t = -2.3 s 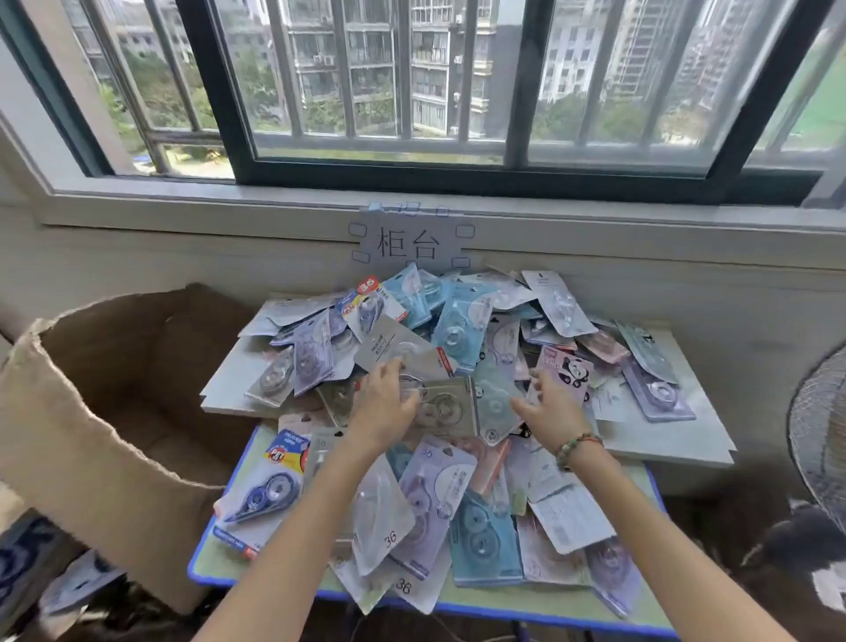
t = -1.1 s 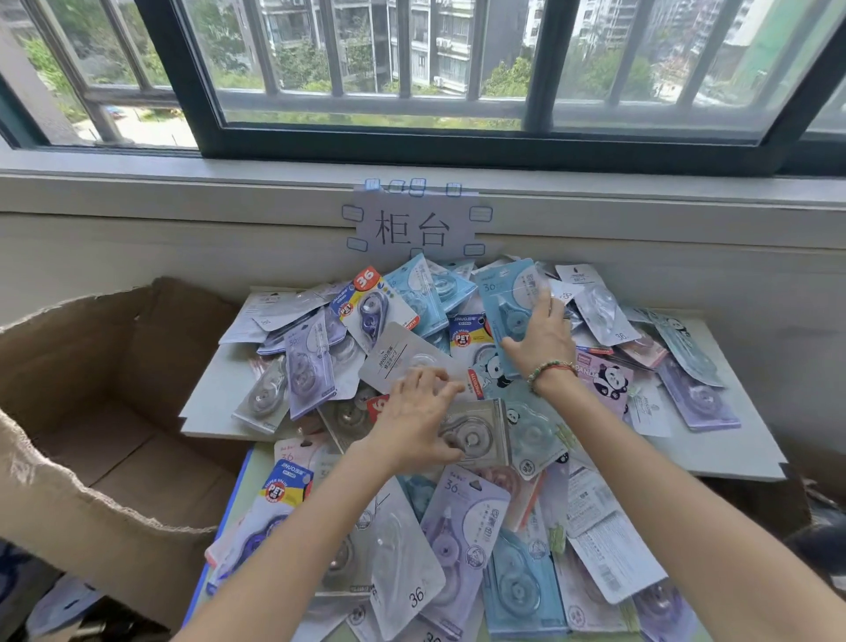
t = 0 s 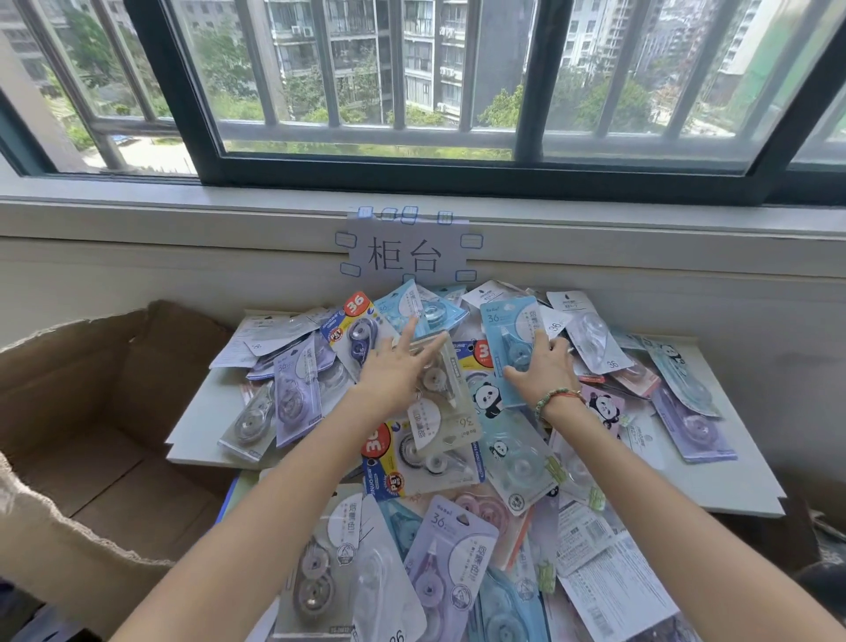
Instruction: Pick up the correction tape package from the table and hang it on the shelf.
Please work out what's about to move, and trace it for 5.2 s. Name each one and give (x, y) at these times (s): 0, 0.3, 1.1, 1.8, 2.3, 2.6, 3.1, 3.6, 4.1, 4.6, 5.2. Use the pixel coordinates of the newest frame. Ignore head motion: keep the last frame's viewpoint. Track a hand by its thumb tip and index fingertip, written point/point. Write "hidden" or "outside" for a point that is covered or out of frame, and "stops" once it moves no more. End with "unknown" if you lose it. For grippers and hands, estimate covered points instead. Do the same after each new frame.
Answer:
olive-gray correction tape package: (440, 401) (439, 415) (451, 387) (429, 341) (489, 379) (610, 506) hidden hidden hidden hidden hidden
light blue correction tape package: (516, 344) (515, 347) (513, 352) (576, 346) (703, 475) outside hidden hidden hidden hidden hidden
left hand: (390, 383)/(446, 326) (390, 387)/(466, 359) (429, 417)/(443, 335) (460, 377)/(380, 329) (529, 427)/(432, 352) (670, 607)/(544, 457) unknown
right hand: (504, 365)/(533, 338) (502, 366)/(533, 338) (483, 383)/(546, 337) (534, 364)/(616, 320) (626, 467)/(781, 444) outside unknown

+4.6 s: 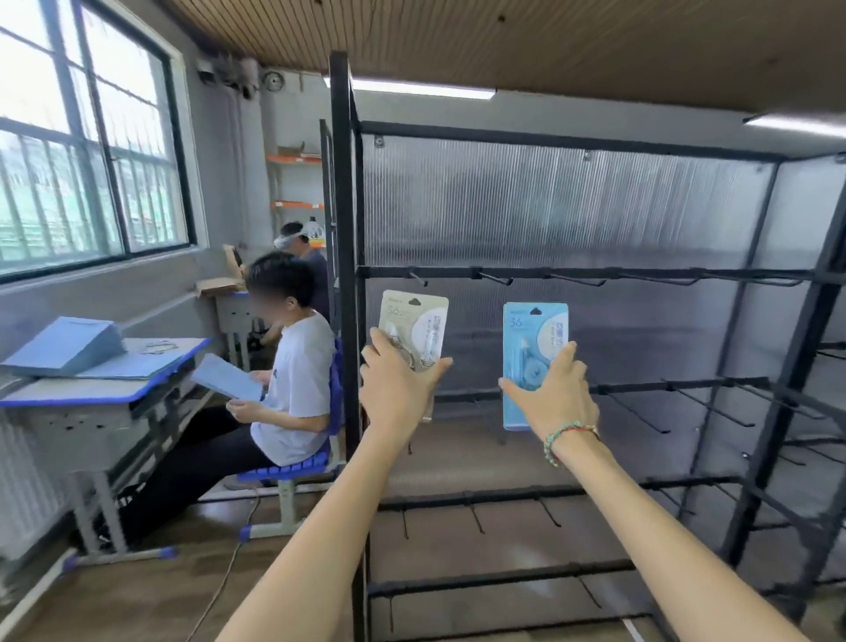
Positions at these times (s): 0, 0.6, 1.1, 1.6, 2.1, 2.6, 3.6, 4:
olive-gray correction tape package: (411, 345) (415, 322) (411, 323) (411, 311) (407, 304) (410, 307) (410, 307) hidden
light blue correction tape package: (535, 361) (521, 321) (513, 326) (492, 311) (479, 304) (476, 299) hidden hidden
left hand: (452, 356)/(378, 335) (461, 330)/(389, 314) (453, 335)/(381, 311) (442, 319)/(378, 297) (438, 307)/(381, 295) (432, 332)/(390, 306) outside unknown
right hand: (501, 376)/(574, 339) (494, 340)/(546, 297) (486, 342)/(537, 299) (468, 328)/(515, 293) (454, 317)/(498, 292) (463, 336)/(495, 304) (155, 585)/(157, 480) unknown

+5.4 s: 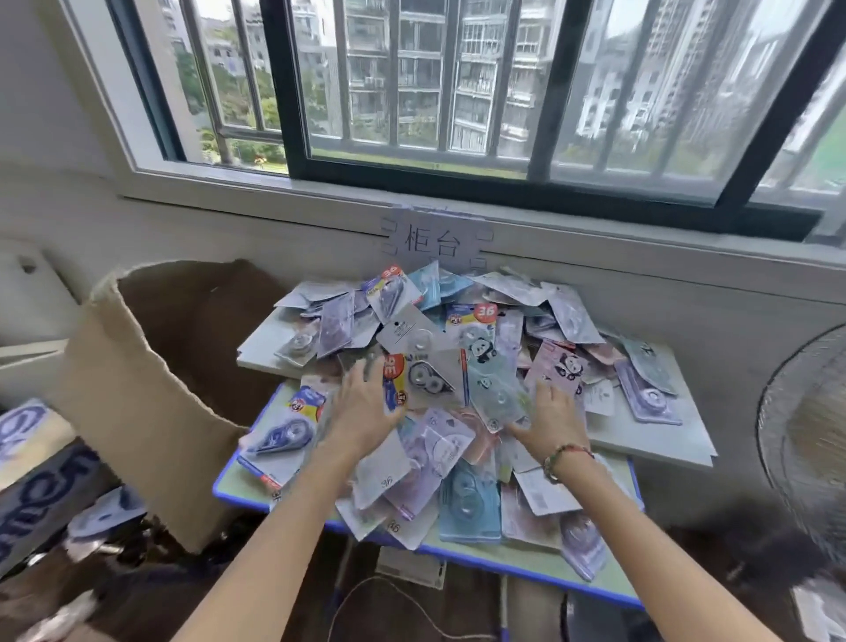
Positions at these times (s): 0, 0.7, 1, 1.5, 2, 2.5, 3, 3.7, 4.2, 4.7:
red, blue and yellow 36 correction tape package: (422, 379) (424, 372) (432, 363) (446, 338) (444, 340) (444, 334) (439, 330) (463, 315) (515, 330) outside
mint green panda correction tape package: (492, 384) (487, 364) (503, 350) (515, 342) (512, 338) (514, 344) (514, 348) (538, 325) (676, 368) hidden
left hand: (401, 406)/(377, 354) (434, 381)/(447, 338) (447, 373)/(462, 327) (436, 347)/(461, 320) (470, 328)/(431, 312) (471, 328)/(432, 316) (473, 330)/(424, 310) (494, 321)/(424, 290) (552, 356)/(475, 297) outside
right hand: (501, 418)/(534, 381) (484, 394)/(521, 352) (503, 377)/(530, 351) (508, 369)/(540, 340) (504, 364)/(540, 336) (504, 369)/(547, 335) (489, 371)/(537, 343) (510, 352)/(565, 324) (617, 386)/(747, 371) unknown

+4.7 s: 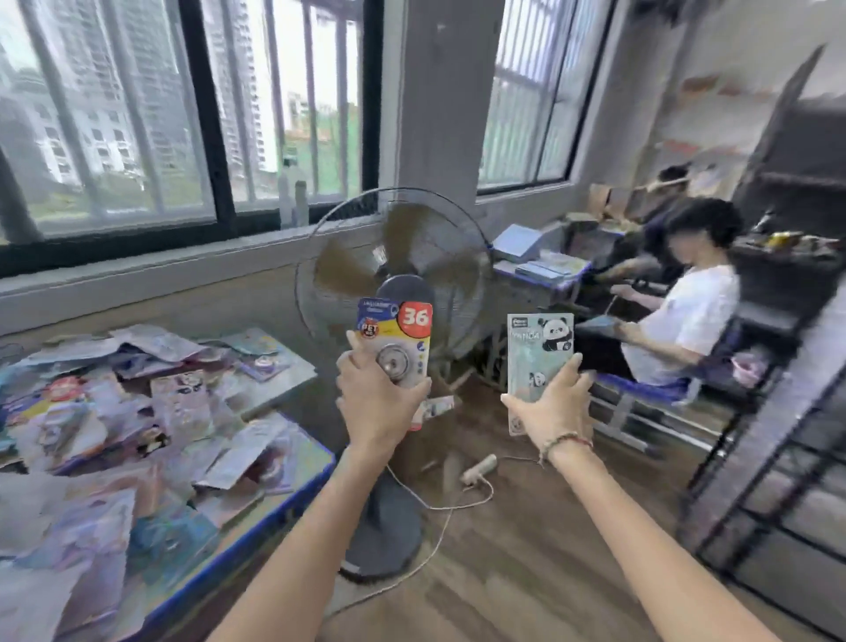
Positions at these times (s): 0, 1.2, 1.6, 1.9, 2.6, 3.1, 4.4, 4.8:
red, blue and yellow 36 correction tape package: (393, 360) outside outside outside outside outside outside outside
mint green panda correction tape package: (539, 368) outside outside outside outside outside outside outside
left hand: (428, 377)/(344, 332) outside outside outside outside outside outside outside
right hand: (501, 390)/(583, 350) outside outside outside outside outside outside outside

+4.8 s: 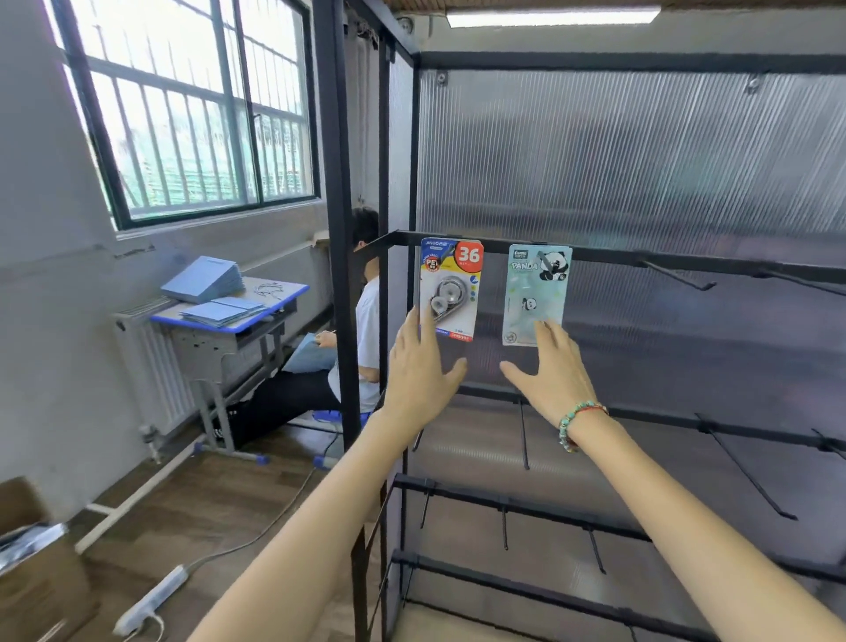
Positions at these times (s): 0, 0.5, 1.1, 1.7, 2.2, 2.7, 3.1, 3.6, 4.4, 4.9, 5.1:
left hand: (463, 353)/(422, 299) (208, 511)/(164, 451) unknown
right hand: (503, 359)/(537, 319) (277, 482)/(294, 416) outside unknown

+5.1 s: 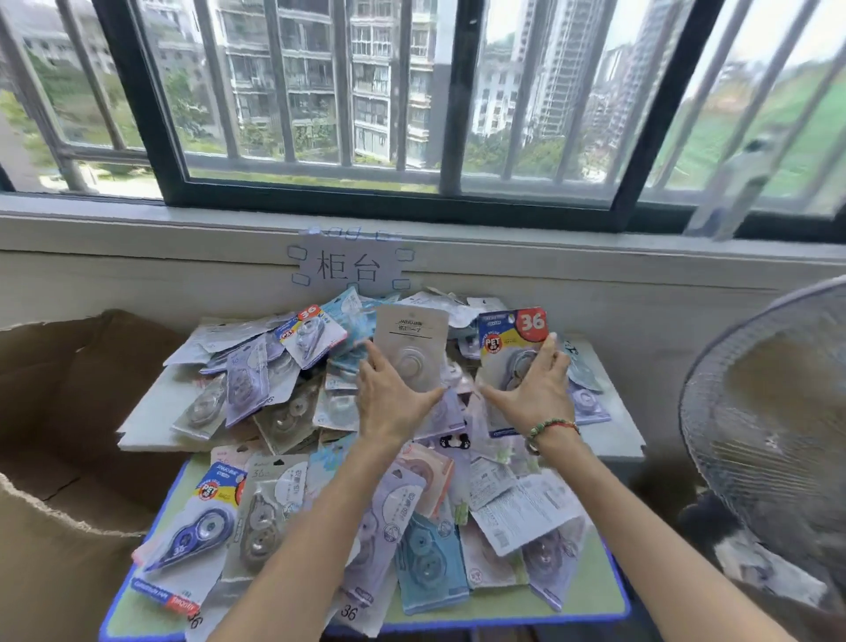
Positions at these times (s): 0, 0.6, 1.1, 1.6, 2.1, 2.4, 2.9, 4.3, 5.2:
white correction tape package: (408, 360) (752, 568) hidden hidden hidden hidden hidden hidden hidden
red, blue and yellow 36 correction tape package: (514, 367) outside hidden hidden hidden hidden hidden hidden hidden
left hand: (448, 384)/(358, 337) outside/(702, 523) unknown
right hand: (476, 379)/(556, 328) outside unknown

